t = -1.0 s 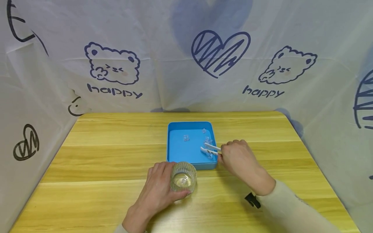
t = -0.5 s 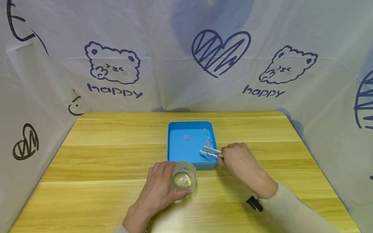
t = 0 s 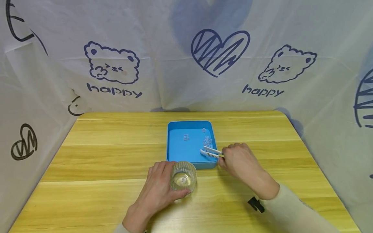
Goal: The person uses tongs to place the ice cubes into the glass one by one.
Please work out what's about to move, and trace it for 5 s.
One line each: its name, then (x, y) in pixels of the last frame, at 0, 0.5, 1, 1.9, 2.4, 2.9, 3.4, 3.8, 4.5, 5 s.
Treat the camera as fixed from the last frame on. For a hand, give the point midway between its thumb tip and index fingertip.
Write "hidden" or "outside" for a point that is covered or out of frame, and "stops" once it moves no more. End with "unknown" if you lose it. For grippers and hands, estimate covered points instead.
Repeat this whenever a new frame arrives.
white-tipped tongs: (214, 153) (214, 153) (214, 153) (215, 152) (215, 150) (214, 150) (205, 164) (203, 171) (203, 171) (210, 157)
clear ice cube: (206, 150) (205, 150) (205, 150) (204, 148) (200, 144) (197, 144) (184, 158) (181, 166) (184, 180) (184, 180)
right hand: (222, 158) (222, 158) (222, 158) (222, 158) (220, 154) (220, 155) (213, 166) (210, 173) (209, 173) (216, 161)

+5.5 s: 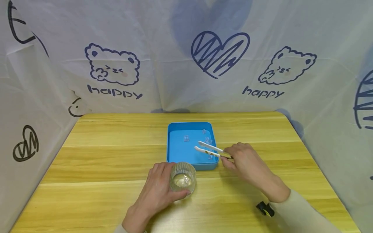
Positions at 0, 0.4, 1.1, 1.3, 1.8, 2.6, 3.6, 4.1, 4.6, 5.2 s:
white-tipped tongs: (214, 151) (210, 144) (204, 140) (202, 140) (201, 141) (199, 143) (198, 144) (198, 144) (199, 145) (202, 146)
right hand: (219, 155) (215, 149) (209, 145) (209, 145) (207, 145) (204, 146) (204, 147) (204, 148) (205, 148) (208, 150)

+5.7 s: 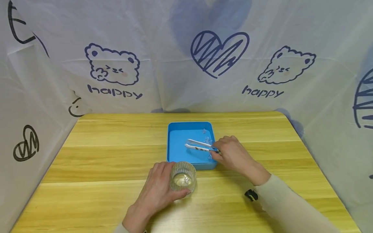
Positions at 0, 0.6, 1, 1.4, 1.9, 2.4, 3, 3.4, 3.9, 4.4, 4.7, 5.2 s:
white-tipped tongs: (205, 147) (207, 149) (208, 155) (206, 164) (205, 171) (204, 172) (204, 171) (206, 168) (213, 150) (220, 143) (220, 143) (215, 145)
clear ice cube: (189, 142) (190, 144) (188, 149) (185, 159) (182, 167) (182, 169) (182, 178) (182, 178) (182, 178) hidden hidden hidden
right hand: (211, 151) (213, 152) (215, 157) (212, 164) (209, 171) (209, 172) (210, 172) (212, 169) (219, 155) (226, 150) (226, 151) (221, 153)

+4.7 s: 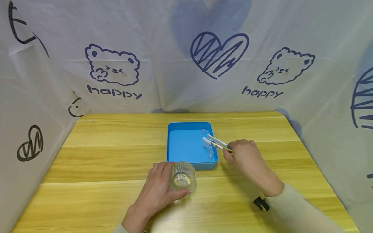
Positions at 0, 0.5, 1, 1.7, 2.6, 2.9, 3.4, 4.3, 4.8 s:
white-tipped tongs: (220, 144) (214, 145) (213, 146) (212, 145) (211, 144) (212, 145) (212, 145) (211, 148) (212, 149)
clear ice cube: (206, 144) (206, 144) (206, 144) (206, 144) (206, 144) (206, 144) (206, 144) (200, 143) (197, 142)
right hand: (225, 151) (221, 154) (220, 154) stops

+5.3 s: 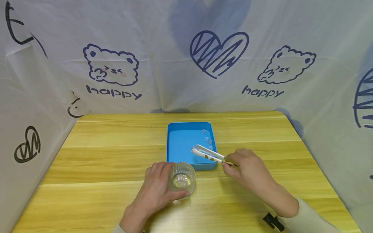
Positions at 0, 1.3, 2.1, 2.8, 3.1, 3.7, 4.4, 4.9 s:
white-tipped tongs: (214, 156) (203, 180) (214, 154) (216, 147) (219, 142) (214, 135) (207, 133) (205, 136)
clear ice cube: (194, 150) (181, 175) (182, 181) hidden hidden hidden hidden hidden
right hand: (220, 161) (211, 180) (219, 157) (221, 151) (223, 147) (220, 142) (213, 141) (211, 144)

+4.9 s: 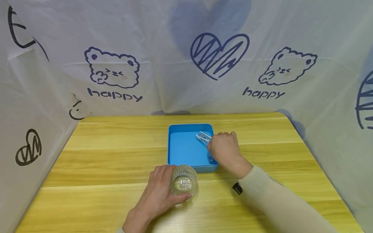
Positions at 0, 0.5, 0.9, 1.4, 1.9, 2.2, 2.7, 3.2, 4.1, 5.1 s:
white-tipped tongs: (206, 138) (206, 141) (207, 140) (206, 141) (208, 142) (209, 143) (210, 147) (208, 165) (201, 182) (212, 151)
clear ice cube: (199, 135) (198, 137) (197, 136) (195, 135) (193, 135) (194, 135) (193, 140) (187, 157) (178, 177) (182, 184)
right hand: (212, 146) (213, 147) (214, 146) (214, 147) (213, 147) (214, 147) (216, 152) (215, 167) (207, 183) (219, 156)

